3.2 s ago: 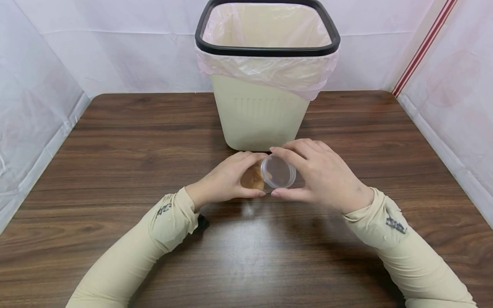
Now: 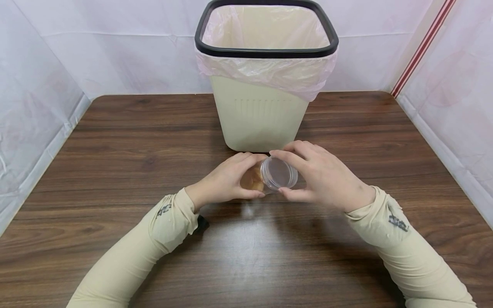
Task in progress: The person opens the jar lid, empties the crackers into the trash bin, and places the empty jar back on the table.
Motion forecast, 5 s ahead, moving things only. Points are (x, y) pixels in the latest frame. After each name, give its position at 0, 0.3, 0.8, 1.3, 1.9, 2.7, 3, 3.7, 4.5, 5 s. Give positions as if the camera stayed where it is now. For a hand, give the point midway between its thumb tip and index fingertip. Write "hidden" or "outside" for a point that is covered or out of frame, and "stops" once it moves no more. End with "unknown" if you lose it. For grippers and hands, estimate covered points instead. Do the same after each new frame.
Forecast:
clear round jar lid: (280, 172) (281, 172) (283, 171) (285, 170) (294, 160) (298, 156) (298, 155) (302, 152) (311, 149) (314, 150)
left hand: (261, 176) (261, 176) (261, 175) (260, 175) (258, 174) (255, 173) (254, 173) (251, 172) stops
right hand: (271, 171) (272, 170) (273, 169) (276, 168) (283, 159) (287, 154) (287, 153) (291, 150) (301, 147) (304, 148)

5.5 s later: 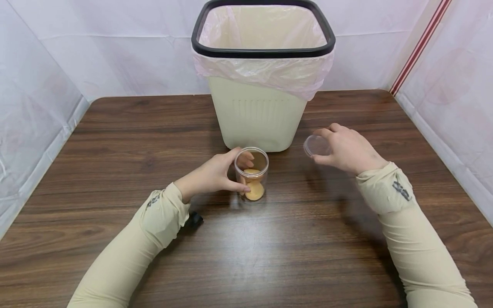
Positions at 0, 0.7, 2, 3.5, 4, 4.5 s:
clear round jar lid: (317, 148) (321, 148) (327, 150) stops

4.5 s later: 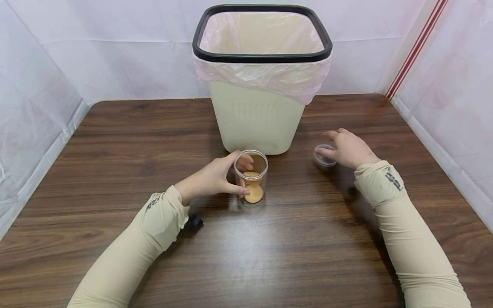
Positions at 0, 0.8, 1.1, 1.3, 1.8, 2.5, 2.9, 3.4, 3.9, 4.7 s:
right hand: (311, 143) (310, 136) (310, 134) (311, 131) (315, 120) (322, 103) (326, 92) (330, 70) (331, 51) unknown

